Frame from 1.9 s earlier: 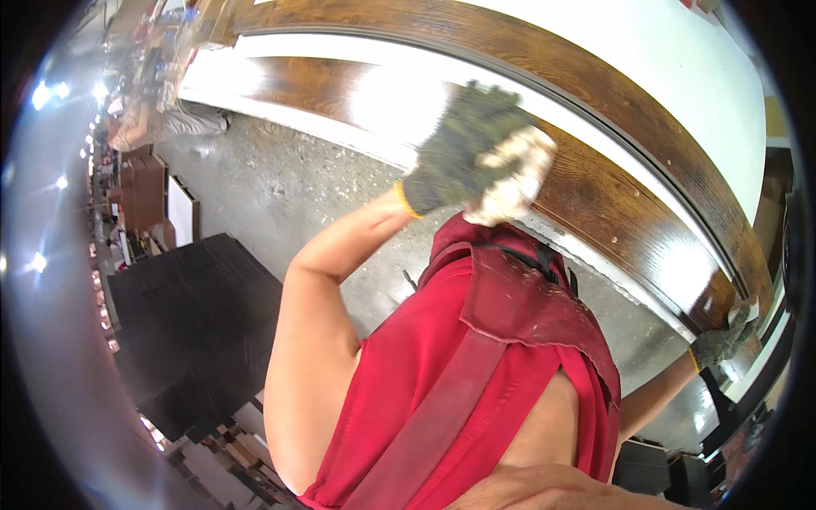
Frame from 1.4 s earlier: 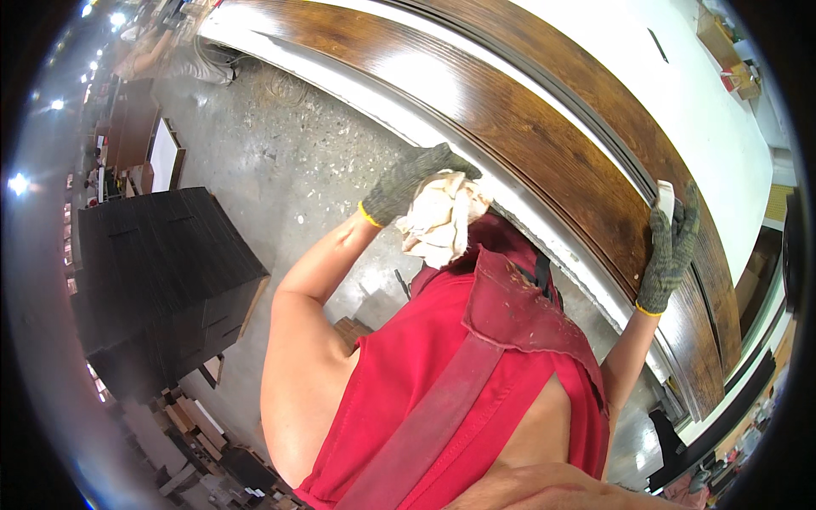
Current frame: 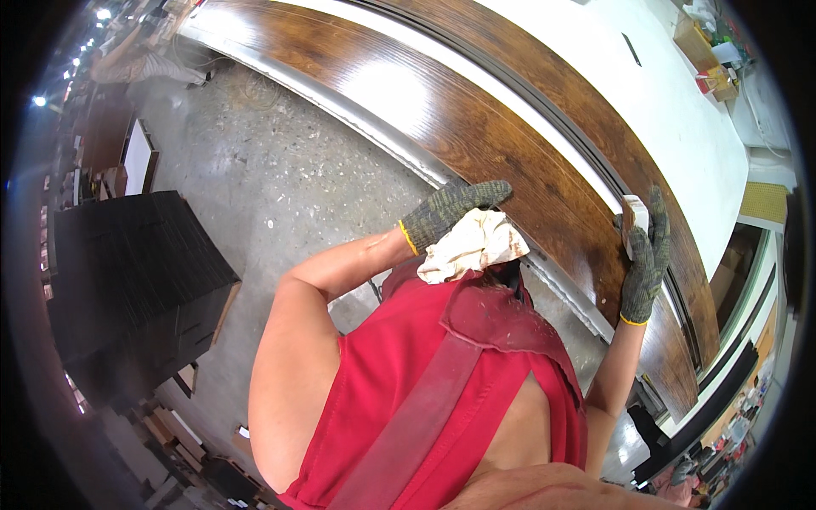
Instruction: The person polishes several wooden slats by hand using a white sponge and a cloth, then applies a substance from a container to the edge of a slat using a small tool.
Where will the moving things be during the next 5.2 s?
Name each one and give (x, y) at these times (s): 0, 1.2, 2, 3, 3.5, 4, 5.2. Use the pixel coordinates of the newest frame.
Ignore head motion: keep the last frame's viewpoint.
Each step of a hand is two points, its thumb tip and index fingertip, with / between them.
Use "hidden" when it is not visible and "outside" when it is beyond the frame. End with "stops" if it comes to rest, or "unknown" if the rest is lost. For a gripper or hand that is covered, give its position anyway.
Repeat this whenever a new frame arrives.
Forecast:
stained white cloth: (474, 245) (483, 252) (509, 239) (451, 224) (451, 204) (394, 188) (595, 284)
white sanding sponge: (635, 217) (624, 194) (651, 198) (638, 256) (631, 243) (642, 265) (685, 304)
long brown wooden slat: (510, 166) (517, 157) (496, 111) (477, 140) (468, 108) (498, 143) (498, 143)
left hand: (487, 214)/(504, 197) (507, 222)/(531, 201) (551, 154)/(560, 190) (453, 194)/(472, 169) (445, 160)/(464, 140) (420, 142)/(428, 123) (596, 297)/(636, 278)
right hand: (635, 225)/(653, 193) (633, 188)/(638, 161) (635, 202)/(688, 178) (636, 265)/(653, 241) (624, 269)/(637, 248) (640, 264)/(657, 239) (681, 314)/(686, 298)

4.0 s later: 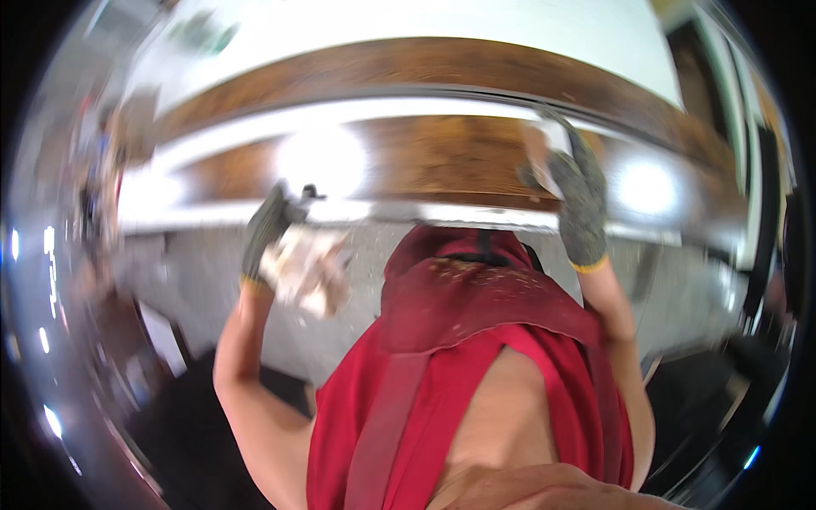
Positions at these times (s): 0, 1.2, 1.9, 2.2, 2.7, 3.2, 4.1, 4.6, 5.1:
stained white cloth: (309, 266) (525, 204) (248, 178) (245, 175) (202, 193) (149, 210) (216, 209) (156, 196) (146, 207)
white sanding sponge: (546, 150) (639, 137) (660, 148) (552, 119) (451, 103) (578, 96) (464, 87) (378, 90) (359, 96)
left hand: (297, 222)/(296, 202) (537, 214)/(558, 164) (245, 164)/(224, 148) (240, 158)/(216, 145) (196, 182)/(186, 167) (140, 207)/(134, 199) (211, 197)/(209, 169) (150, 186)/(141, 174) (146, 201)/(136, 189)
right hand: (540, 154)/(542, 113) (643, 151)/(636, 130) (659, 150)/(675, 134) (559, 142)/(568, 108) (440, 116)/(452, 84) (564, 99)/(566, 86) (442, 113)/(464, 83) (368, 114)/(388, 85) (340, 108)/(376, 79)

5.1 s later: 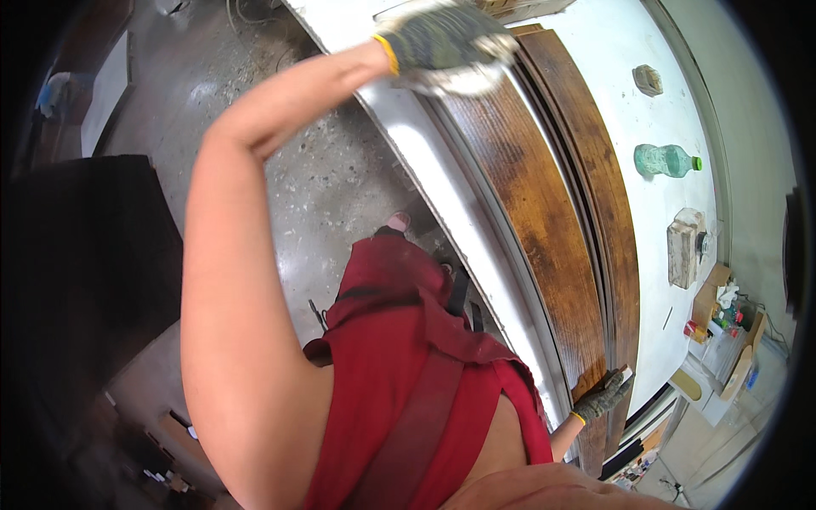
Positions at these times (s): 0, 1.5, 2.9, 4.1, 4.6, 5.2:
stained white cloth: (459, 71) (514, 180) (485, 169) (483, 232) (501, 247) (547, 325)
white sanding sponge: (624, 375) outside outside (590, 254) (604, 371) (607, 419)
left hand: (478, 76)/(500, 47) (569, 247)/(588, 247) (523, 239)/(560, 228) (478, 253)/(509, 250) (499, 248)/(534, 232) (552, 321)/(580, 311)
right hand: (621, 376)/(629, 374) outside outside (568, 253)/(596, 248) (599, 370)/(611, 375) (603, 418)/(609, 423)

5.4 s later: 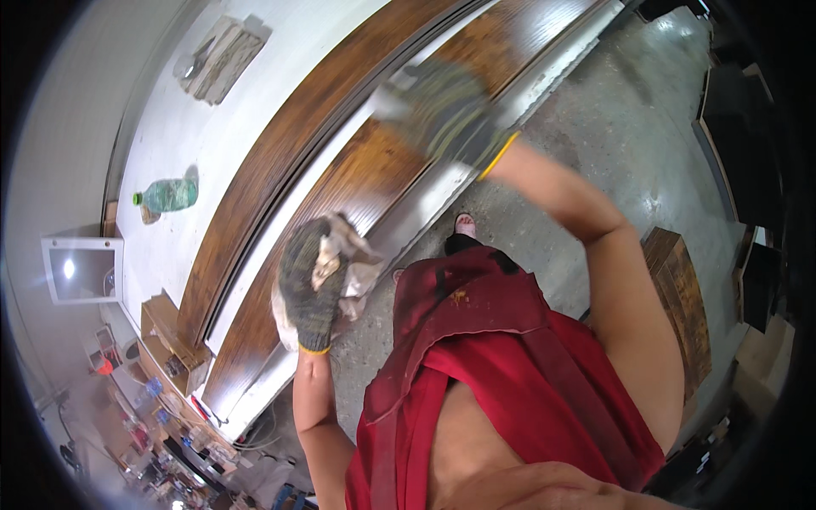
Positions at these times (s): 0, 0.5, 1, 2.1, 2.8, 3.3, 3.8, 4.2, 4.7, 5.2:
stained white cloth: (340, 272) (361, 239) (355, 253) (540, 46) outside outside stops
white sanding sponge: (389, 101) outside outside outside outside outside outside outside outside outside
left hand: (341, 263)/(321, 231) (371, 228)/(359, 192) (339, 237)/(328, 210) (541, 50)/(546, 19) (600, 4)/outside (603, 1)/outside stops
right hand: (385, 116)/(395, 86) outside outside outside outside outside outside outside outside outside

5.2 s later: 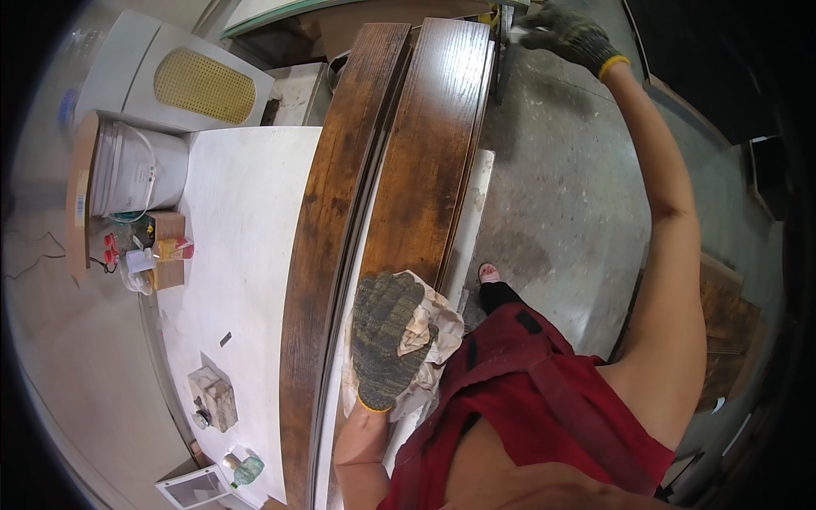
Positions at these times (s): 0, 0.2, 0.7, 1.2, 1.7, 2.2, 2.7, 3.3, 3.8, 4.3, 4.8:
stained white cloth: (421, 337) (421, 336) (416, 335) (415, 336) (415, 335) (416, 344) (371, 471) (364, 486) (359, 495) (377, 489) (392, 486)
white sanding sponge: (455, 33) (468, 11) (518, 33) (472, 115) (464, 149) (456, 185) (455, 219) (420, 323) (382, 377) (347, 430) (344, 441)
left hand: (419, 323)/(419, 288) (417, 323)/(419, 289) (416, 322)/(414, 288) (416, 323)/(413, 287) (415, 323)/(413, 288) (423, 325)/(407, 285) (357, 482)/(335, 473) unknown
right hand: (515, 40)/(517, 23) (479, 18)/outside (517, 35)/(508, 16) (477, 143)/(473, 98) (490, 20)/(495, 3) (468, 203)/(455, 165) (464, 241)/(446, 217) (429, 331)/(411, 316) (398, 380)/(372, 375) (361, 434)/(341, 430) (357, 441)/(339, 443)

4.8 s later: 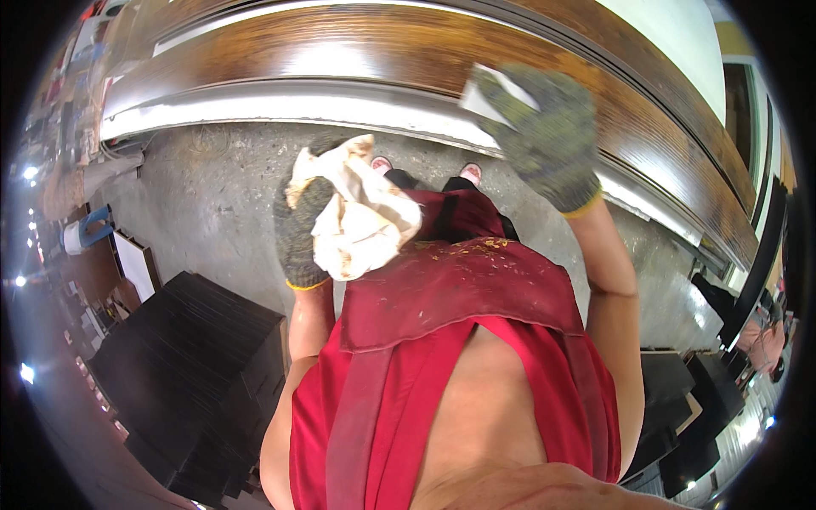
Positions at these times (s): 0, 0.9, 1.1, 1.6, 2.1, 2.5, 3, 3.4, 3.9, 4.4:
stained white cloth: (357, 210) (267, 190) (267, 183) (221, 182) (191, 182) (180, 178) (185, 179) (190, 177) stops
white sanding sponge: (488, 93) (468, 79) (332, 60) (193, 75) (134, 106) (143, 87) (132, 90) (130, 90) (130, 88) (132, 57)
left hand: (338, 181)/(340, 153) (244, 173)/(258, 148) (244, 164)/(257, 135) (200, 172)/(212, 152) (177, 176)/(190, 159) (168, 172)/(181, 156) (173, 173)/(185, 155) (179, 169)/(190, 151) stops
right hand: (489, 122)/(486, 83) (476, 99)/(464, 54) (347, 82)/(323, 46) (205, 84)/(187, 69) (129, 102)/(123, 93) (151, 89)/(139, 84) (133, 92)/(128, 84) (133, 90)/(124, 88) (133, 91)/(127, 80) (140, 54)/(133, 52)

